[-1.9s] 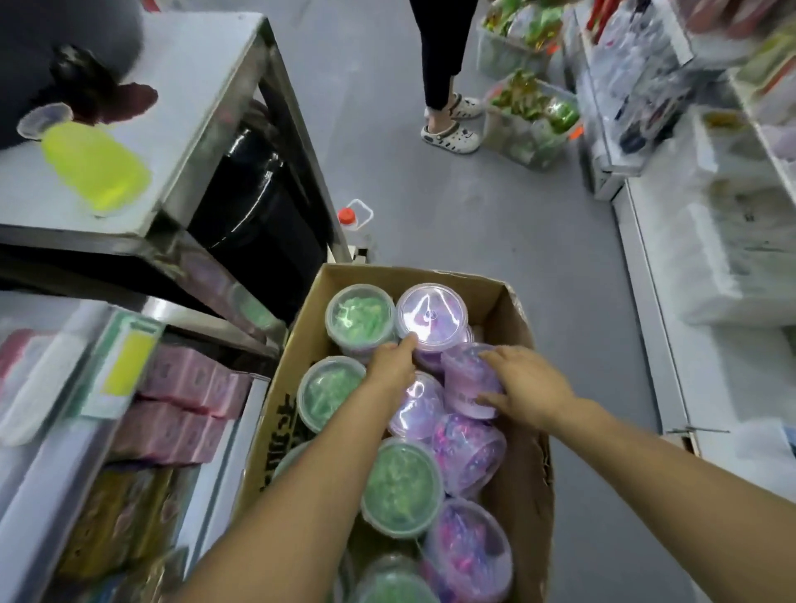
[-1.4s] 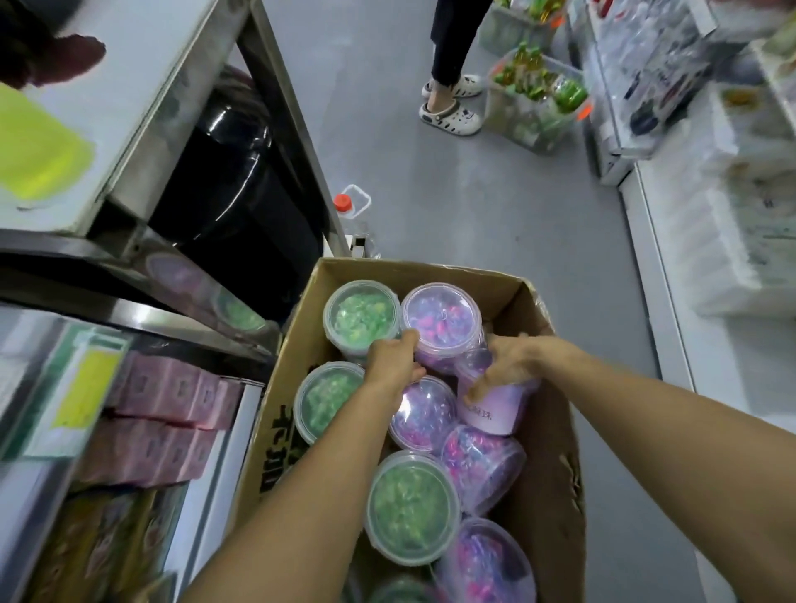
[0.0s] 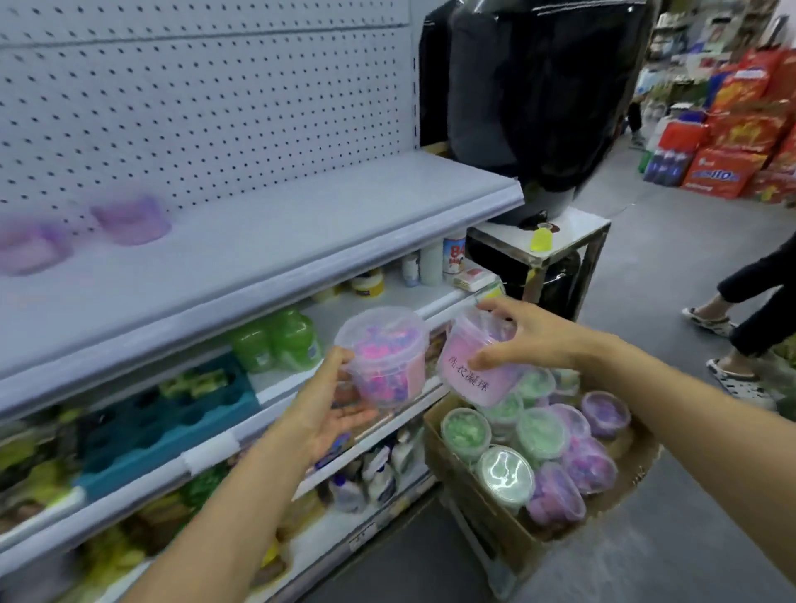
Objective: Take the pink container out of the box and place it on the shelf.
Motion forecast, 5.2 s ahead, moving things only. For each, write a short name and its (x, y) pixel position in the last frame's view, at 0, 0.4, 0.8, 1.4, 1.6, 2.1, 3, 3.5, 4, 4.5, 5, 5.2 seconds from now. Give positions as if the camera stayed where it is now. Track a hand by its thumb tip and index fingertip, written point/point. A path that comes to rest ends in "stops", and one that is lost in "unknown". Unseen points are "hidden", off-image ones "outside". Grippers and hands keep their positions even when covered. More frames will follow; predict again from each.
pink lidded tub: (479, 358) (225, 312) (8, 289) outside outside outside (25, 257) (17, 264) stops
pink lidded tub: (383, 357) (66, 338) outside outside outside (104, 223) (150, 228) stops
left hand: (358, 358)/(364, 372) (23, 338)/(52, 348) outside outside outside outside (40, 264)/(7, 239) (194, 263)/(172, 226) (474, 335)/(462, 303) (582, 398)/(572, 386) (571, 414)/(576, 394) (566, 408)/(573, 395)
right hand: (469, 361)/(474, 301) (197, 311)/(212, 251) outside outside outside (108, 209)/(110, 190) (150, 235)/(148, 210) (245, 253)/(255, 223) (542, 327)/(551, 305) (632, 411)/(630, 398) (614, 418)/(626, 422) (615, 411)/(622, 418)

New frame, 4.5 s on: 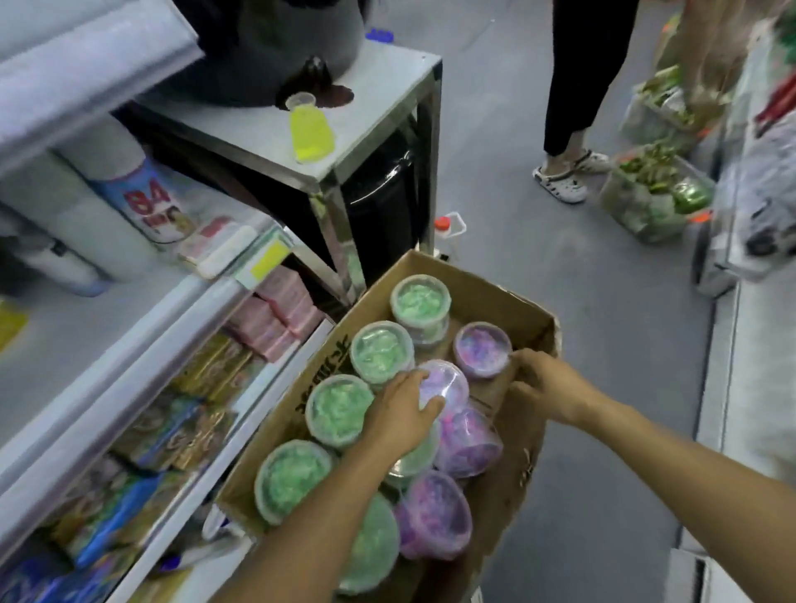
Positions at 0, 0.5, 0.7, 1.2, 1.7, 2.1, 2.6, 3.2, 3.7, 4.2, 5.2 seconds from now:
pink lidded tub: (481, 351) (482, 348) (478, 349) (503, 323) (305, 538) hidden hidden hidden hidden hidden hidden
pink lidded tub: (442, 387) (450, 387) (451, 386) (454, 382) outside hidden hidden hidden hidden hidden hidden
left hand: (441, 399)/(428, 371) (444, 376)/(448, 341) (436, 372)/(443, 345) (441, 373)/(437, 341) outside unknown
right hand: (511, 388)/(507, 360) (495, 360)/(509, 355) (495, 350)/(504, 351) (531, 329)/(521, 326) (387, 523)/(370, 565) unknown

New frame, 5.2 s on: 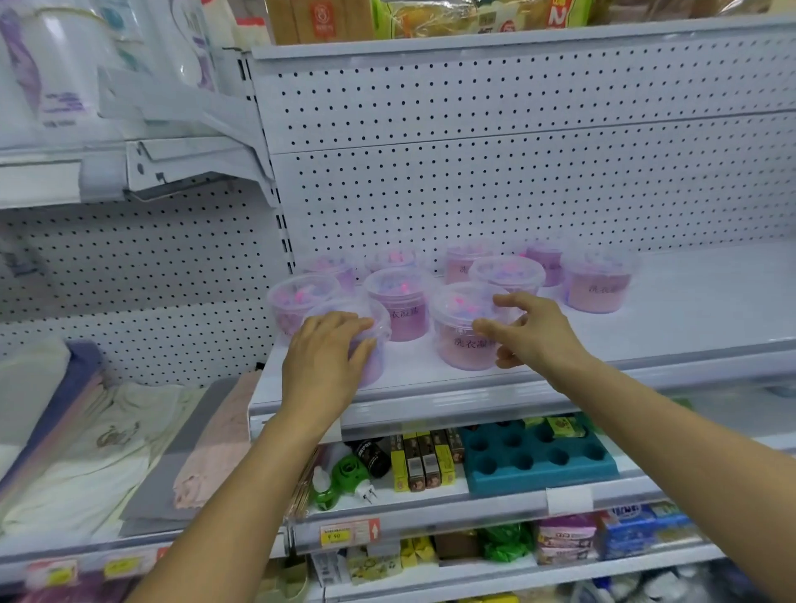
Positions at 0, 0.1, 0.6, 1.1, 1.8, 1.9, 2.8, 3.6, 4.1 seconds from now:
left hand: (368, 340)/(366, 322) (370, 342)/(365, 325) (706, 428)/(654, 360) outside outside outside outside outside (756, 463)/(744, 457)
right hand: (475, 321)/(492, 298) (476, 318)/(492, 297) (782, 421)/(774, 368) outside outside outside outside outside outside

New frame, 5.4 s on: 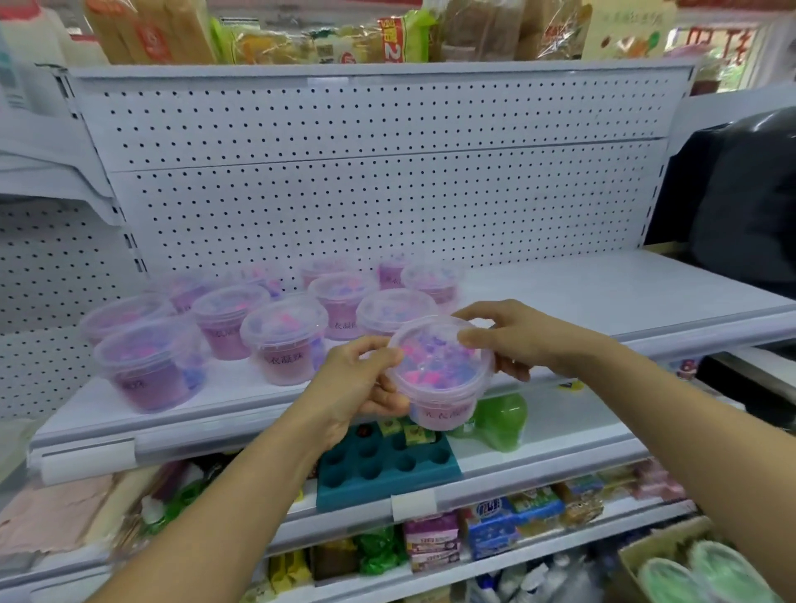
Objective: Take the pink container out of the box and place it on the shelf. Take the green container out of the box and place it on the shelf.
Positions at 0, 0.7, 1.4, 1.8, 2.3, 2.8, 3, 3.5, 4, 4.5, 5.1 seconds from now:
pink lidded tub: (396, 315) (405, 328) (410, 325) (386, 321) stops
pink lidded tub: (439, 372) (491, 317) (485, 313) stops
green lidded tub: outside outside outside outside outside outside outside outside outside (670, 302) (598, 279)
green lidded tub: (676, 597) (676, 597) (676, 597) (676, 597) (676, 597) (677, 598) (675, 600) outside (696, 470) (603, 350) (532, 263)
left hand: (401, 350)/(403, 346) (434, 319)/(416, 298) (442, 320)/(409, 288) (589, 390)/(558, 343) (771, 578)/(730, 543) outside outside (725, 577)/(724, 581) (687, 441)/(709, 448) (605, 321)/(605, 330) (528, 230)/(532, 241)
right hand: (459, 332)/(446, 328) (521, 275)/(510, 279) (510, 324)/(501, 290) (617, 377)/(607, 344) outside outside outside outside outside (692, 262)/(698, 267) (620, 259)/(610, 254)

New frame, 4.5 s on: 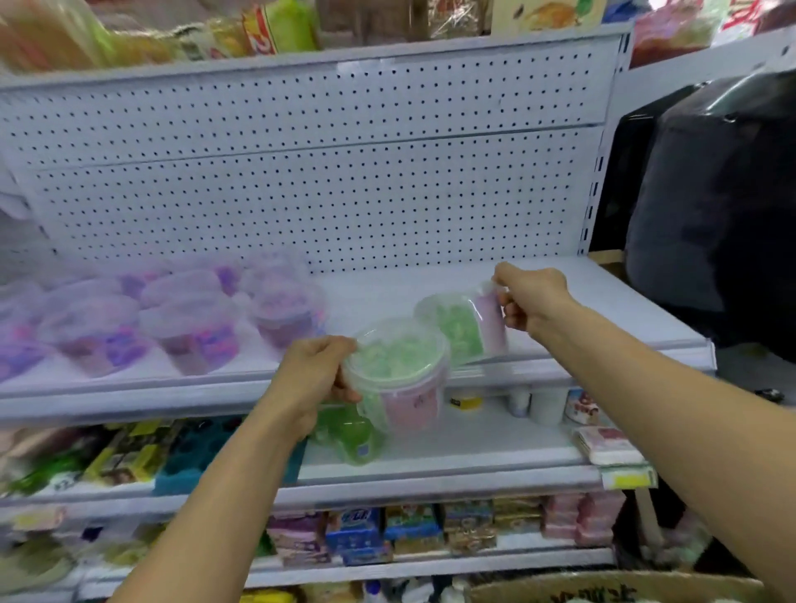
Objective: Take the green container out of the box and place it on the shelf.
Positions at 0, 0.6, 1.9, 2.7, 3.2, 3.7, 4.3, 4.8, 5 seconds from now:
green lidded tub: (463, 327) (428, 293) (360, 260) stops
green lidded tub: (398, 373) (345, 272) (395, 243) (431, 263) stops
left hand: (355, 344)/(362, 354) (303, 239)/(306, 251) (365, 200)/(366, 216) (366, 257)/(368, 244) (417, 262)/(406, 230) (564, 500)/(538, 451) outside outside outside
right hand: (498, 282)/(500, 288) (451, 272)/(458, 264) (420, 209)/(411, 204) (448, 242)/(444, 239) (465, 265)/(470, 237) (631, 507)/(627, 461) outside outside outside

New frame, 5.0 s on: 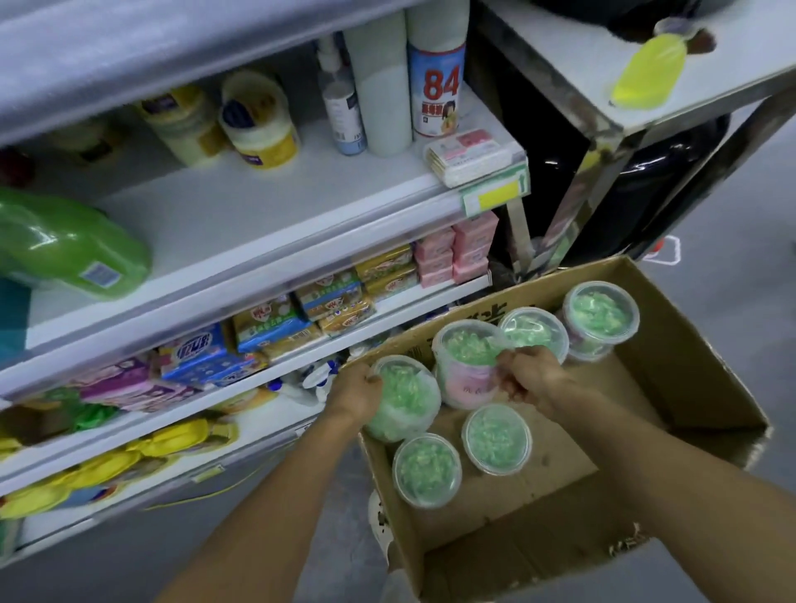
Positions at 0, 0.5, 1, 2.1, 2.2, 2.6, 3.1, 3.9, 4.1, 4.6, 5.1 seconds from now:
green lidded tub: (471, 362) (463, 289) outside outside outside outside outside outside outside outside hidden
green lidded tub: (400, 398) (333, 365) outside outside outside outside outside outside outside outside hidden
left hand: (375, 374)/(383, 383) (273, 323)/(285, 338) outside outside outside outside outside outside outside (454, 349)/(435, 302) (518, 342)/(491, 343)
right hand: (502, 359)/(498, 373) (527, 255)/(499, 223) outside outside outside outside outside outside outside (569, 329)/(568, 291) (615, 333)/(634, 333)

